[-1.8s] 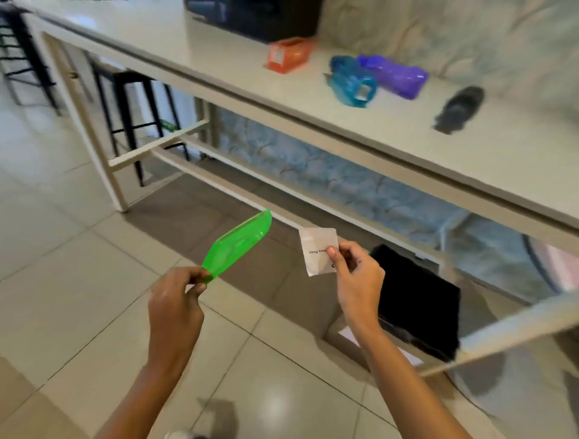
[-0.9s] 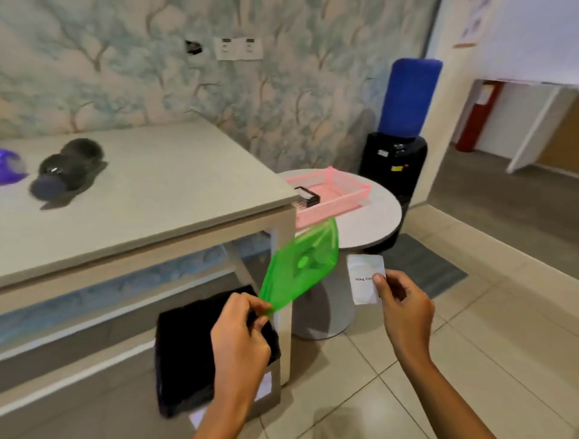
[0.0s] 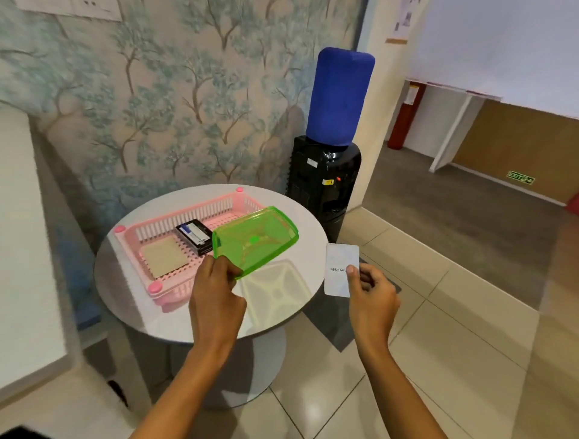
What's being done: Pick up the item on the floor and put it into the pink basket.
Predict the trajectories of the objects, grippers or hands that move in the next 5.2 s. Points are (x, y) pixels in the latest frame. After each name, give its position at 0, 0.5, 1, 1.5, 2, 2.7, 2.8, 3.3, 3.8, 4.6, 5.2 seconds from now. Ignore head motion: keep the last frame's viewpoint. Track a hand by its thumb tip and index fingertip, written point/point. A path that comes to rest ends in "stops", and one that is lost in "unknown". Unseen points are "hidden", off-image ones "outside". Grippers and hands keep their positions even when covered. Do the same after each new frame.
green plastic lid: (255, 239) (240, 215) (238, 220) (236, 230) (238, 228) (238, 228) (238, 228) (238, 228) (238, 228) hidden hidden
white printed card: (341, 270) (309, 210) (285, 186) (262, 184) (236, 235) (218, 256) (220, 255) (220, 255) hidden hidden hidden
left hand: (224, 292)/(234, 276) (224, 236)/(232, 223) (228, 234)/(236, 227) (228, 238)/(232, 238) (208, 243)/(207, 245) (220, 257)/(218, 255) (219, 256)/(217, 255) (218, 254)/(216, 252) (215, 251)/(210, 252) outside unknown
right hand: (353, 266)/(355, 262) (315, 210)/(315, 209) (290, 189)/(289, 188) (266, 187)/(265, 187) (232, 235)/(229, 238) (221, 248)/(216, 252) (226, 243)/(221, 246) (228, 227)/(226, 229) (224, 237)/(221, 236) outside unknown

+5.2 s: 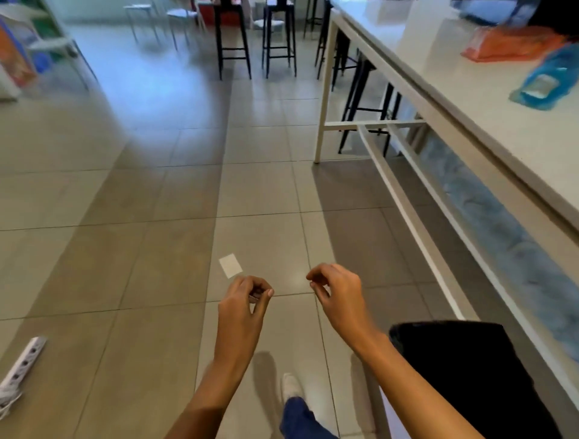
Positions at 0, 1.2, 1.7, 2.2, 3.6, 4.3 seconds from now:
beige paper sheet: (231, 265) (231, 265) (231, 265) (226, 262) (247, 130) (433, 303)
left hand: (271, 291)/(270, 291) (207, 215)/(204, 213) (223, 262)/(217, 254) (221, 258)/(221, 255) (233, 122)/(235, 119) (404, 257)/(411, 263)
right hand: (314, 283)/(310, 280) (228, 222)/(232, 215) (229, 266)/(238, 256) (228, 259)/(232, 251) (252, 126)/(255, 129) (449, 337)/(447, 338)

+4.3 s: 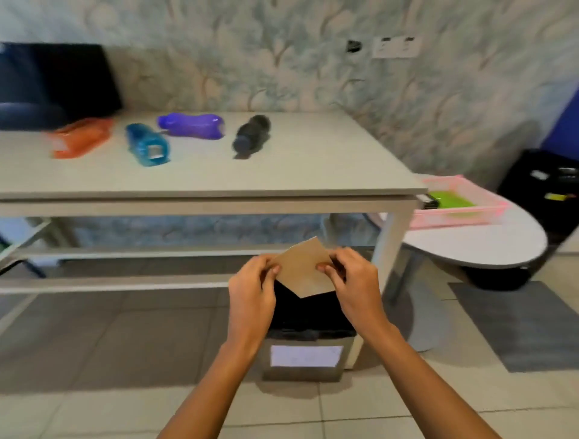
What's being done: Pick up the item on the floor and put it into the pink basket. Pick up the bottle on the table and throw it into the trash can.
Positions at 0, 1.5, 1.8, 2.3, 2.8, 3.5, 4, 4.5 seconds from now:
beige paper sheet: (303, 267) (456, 171) (419, 188) (403, 201) (406, 200) (406, 200) (406, 200) hidden
left hand: (274, 269)/(282, 266) (443, 198)/(431, 191) (437, 200)/(423, 200) (425, 227)/(422, 213) (430, 191)/(427, 196) (417, 154)/(424, 167) (329, 180)/(341, 185) (202, 129)/(208, 137)
right hand: (322, 267)/(324, 267) (463, 175)/(465, 175) (426, 187)/(428, 189) (412, 197)/(413, 190) (424, 161)/(424, 162) (433, 128)/(431, 131) (347, 134)/(344, 133) (232, 114)/(231, 110)

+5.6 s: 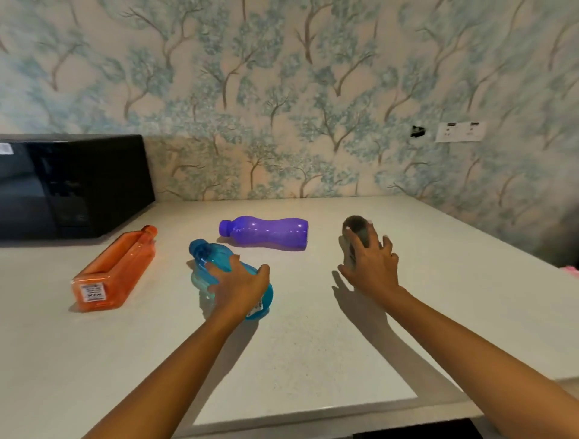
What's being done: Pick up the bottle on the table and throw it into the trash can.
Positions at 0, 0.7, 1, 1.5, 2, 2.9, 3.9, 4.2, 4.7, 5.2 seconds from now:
teal plastic bottle: (224, 274) (240, 280) (272, 277) (394, 308) outside outside outside stops
dark gray plastic bottle: (358, 239) (361, 247) (371, 247) (487, 290) outside outside outside outside hidden hidden
left hand: (260, 265)/(234, 252) (268, 278)/(242, 260) (299, 296)/(273, 260) (426, 380)/(406, 306) outside outside outside outside outside outside
right hand: (340, 266)/(350, 229) (368, 271)/(361, 246) (389, 298)/(379, 263) (506, 381)/(525, 330) outside outside outside outside outside outside

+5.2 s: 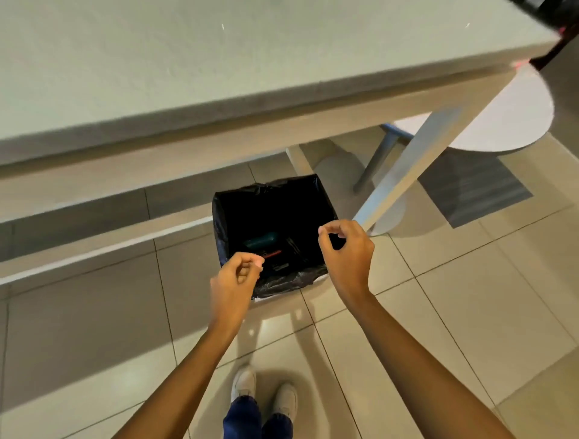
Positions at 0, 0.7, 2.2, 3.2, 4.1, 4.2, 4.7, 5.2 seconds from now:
orange plastic bottle: hidden hidden outside hidden hidden (358, 324) (277, 261) (282, 255)
purple plastic bottle: outside outside outside hidden outside (544, 239) (401, 283) (369, 264)
right hand: (324, 226)/(323, 228) outside outside unknown

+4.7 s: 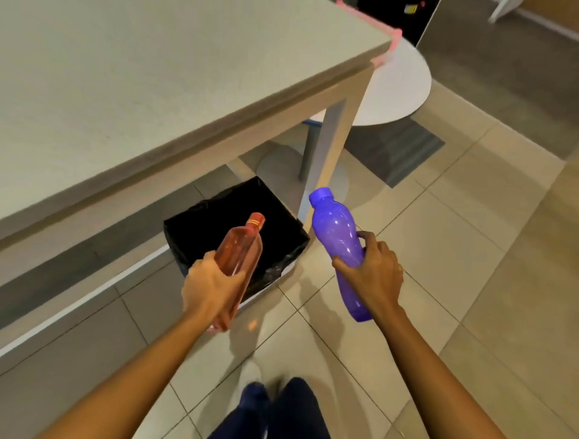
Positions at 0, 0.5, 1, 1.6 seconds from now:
orange plastic bottle: (234, 267) (244, 259) (257, 255) (257, 255)
purple plastic bottle: (342, 252) (321, 240) (311, 238) (261, 237)
left hand: (247, 268)/(223, 257) (246, 247)/(227, 257) (233, 248)/(231, 251) (246, 288)/(246, 286)
right hand: (333, 258)/(359, 234) (314, 244)/(330, 229) (306, 241)/(317, 226) (258, 244)/(263, 224)

